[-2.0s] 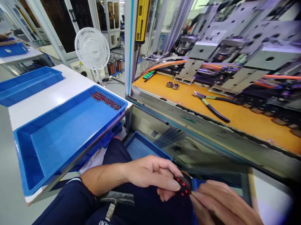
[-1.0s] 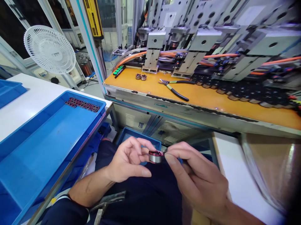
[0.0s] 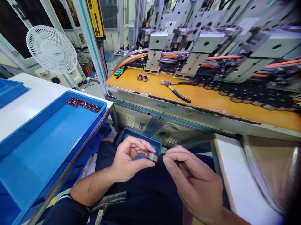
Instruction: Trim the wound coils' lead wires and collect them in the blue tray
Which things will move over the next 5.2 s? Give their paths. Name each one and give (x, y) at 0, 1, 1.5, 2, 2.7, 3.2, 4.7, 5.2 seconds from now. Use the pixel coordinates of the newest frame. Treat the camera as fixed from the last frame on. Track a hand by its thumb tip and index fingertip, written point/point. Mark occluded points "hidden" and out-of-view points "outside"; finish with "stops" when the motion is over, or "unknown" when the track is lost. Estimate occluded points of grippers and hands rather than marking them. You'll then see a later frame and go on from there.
wound stator coil: (153, 156) (159, 150) (154, 154) (153, 157) (143, 150) (129, 140) (137, 148) (139, 154)
green and black cutting pliers: (174, 88) (174, 88) (174, 88) (174, 88) (175, 85) (179, 107) (162, 169) (165, 179)
left hand: (155, 166)/(145, 151) (154, 163)/(153, 145) (157, 165)/(161, 151) (153, 165)/(161, 158) (142, 155)/(148, 152) (131, 146)/(133, 140) (139, 158)/(137, 152) (139, 160)/(143, 153)
right hand: (165, 157)/(166, 165) (161, 150)/(162, 148) (165, 166)/(161, 164) (189, 164)/(184, 157) (174, 81)/(176, 79) (182, 120)/(177, 105) (164, 185)/(153, 160) (171, 208)/(156, 171)

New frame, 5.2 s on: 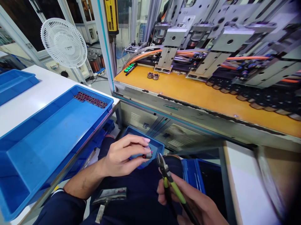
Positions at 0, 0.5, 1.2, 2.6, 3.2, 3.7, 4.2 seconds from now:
wound stator coil: (147, 153) (146, 152) (145, 152) (73, 119) (84, 102) hidden hidden
green and black cutting pliers: (169, 181) (167, 180) (164, 179) hidden hidden (184, 82) (186, 82)
left hand: (146, 159)/(152, 152) (143, 156)/(146, 153) (141, 156)/(143, 152) (74, 113)/(76, 114) (87, 102)/(85, 101) (93, 90)/(88, 83) (150, 66)/(146, 65)

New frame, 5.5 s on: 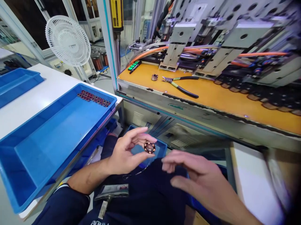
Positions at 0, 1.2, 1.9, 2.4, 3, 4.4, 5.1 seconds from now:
wound stator coil: (150, 148) (153, 162) (162, 179) (156, 167) (155, 169) (156, 168) (161, 160)
left hand: (154, 159)/(148, 128) (155, 173)/(159, 156) (160, 190)/(166, 173) (158, 179)/(161, 160) (155, 188)/(161, 160) (156, 179)/(162, 162) (158, 166)/(160, 156)
right hand: (159, 179)/(159, 170) (166, 152)/(168, 164) (156, 166)/(161, 173) (162, 164)/(165, 173) (162, 167)/(165, 179) (168, 171)/(166, 171) (175, 162)/(172, 165)

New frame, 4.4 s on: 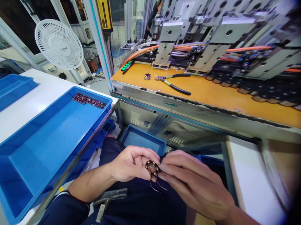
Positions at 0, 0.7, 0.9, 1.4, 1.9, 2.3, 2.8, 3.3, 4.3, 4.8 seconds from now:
wound stator coil: (152, 169) (157, 160) (157, 160) (159, 163) (161, 173) (159, 161) (160, 155) (161, 159) (157, 153) (161, 155)
left hand: (150, 180)/(157, 162) (153, 167)/(156, 156) (155, 180)/(151, 162) (159, 171)/(160, 160) (153, 166)/(161, 162) (156, 178)/(147, 160) (158, 168)/(155, 153) (160, 164)/(162, 159) (152, 151)/(153, 144) (168, 169)/(167, 148)
right hand: (162, 171)/(160, 172) (170, 162)/(166, 165) (170, 162)/(165, 164) (172, 167)/(168, 171) (175, 168)/(171, 176) (177, 160)/(172, 163) (177, 161)/(174, 163) (175, 163)/(172, 165) (156, 158)/(152, 152) (164, 159)/(164, 157)

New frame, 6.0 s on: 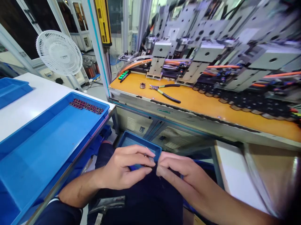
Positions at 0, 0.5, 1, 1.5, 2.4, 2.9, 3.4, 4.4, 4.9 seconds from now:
wound stator coil: (149, 159) (135, 145) (136, 142) (137, 147) (137, 151) (137, 153) (135, 153) (96, 148) (79, 114)
green and black cutting pliers: (164, 91) (160, 90) (168, 160) (152, 173) (160, 176) (158, 176) (155, 177) hidden hidden
left hand: (150, 171)/(157, 167) (136, 152)/(140, 149) (136, 148)/(140, 144) (138, 153)/(142, 149) (138, 159)/(138, 146) (134, 159)/(139, 152) (135, 160)/(137, 152) (94, 149)/(99, 142) (82, 112)/(81, 111)
right hand: (159, 162)/(164, 177) (159, 93)/(164, 88) (167, 167)/(162, 152) (155, 192)/(151, 163) (163, 198)/(153, 171) unknown

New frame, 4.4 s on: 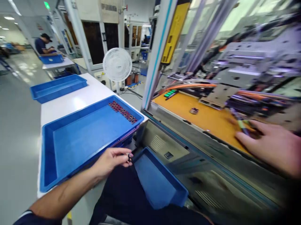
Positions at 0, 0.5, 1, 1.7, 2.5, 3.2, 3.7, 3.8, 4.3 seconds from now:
wound stator coil: (129, 157) (114, 115) (117, 112) hidden hidden hidden hidden hidden hidden
wound stator coil: (194, 111) (194, 111) (194, 111) (194, 121) (187, 201) (194, 217) (195, 222) (194, 220) outside
green and black cutting pliers: hidden hidden (232, 123) (238, 125) (250, 134) stops
left hand: (128, 157)/(132, 151) (117, 114)/(116, 112) (122, 110)/(120, 108) (201, 127)/(196, 107) (182, 213)/(186, 173) outside/(201, 190) outside/(208, 222) outside/(205, 218) outside

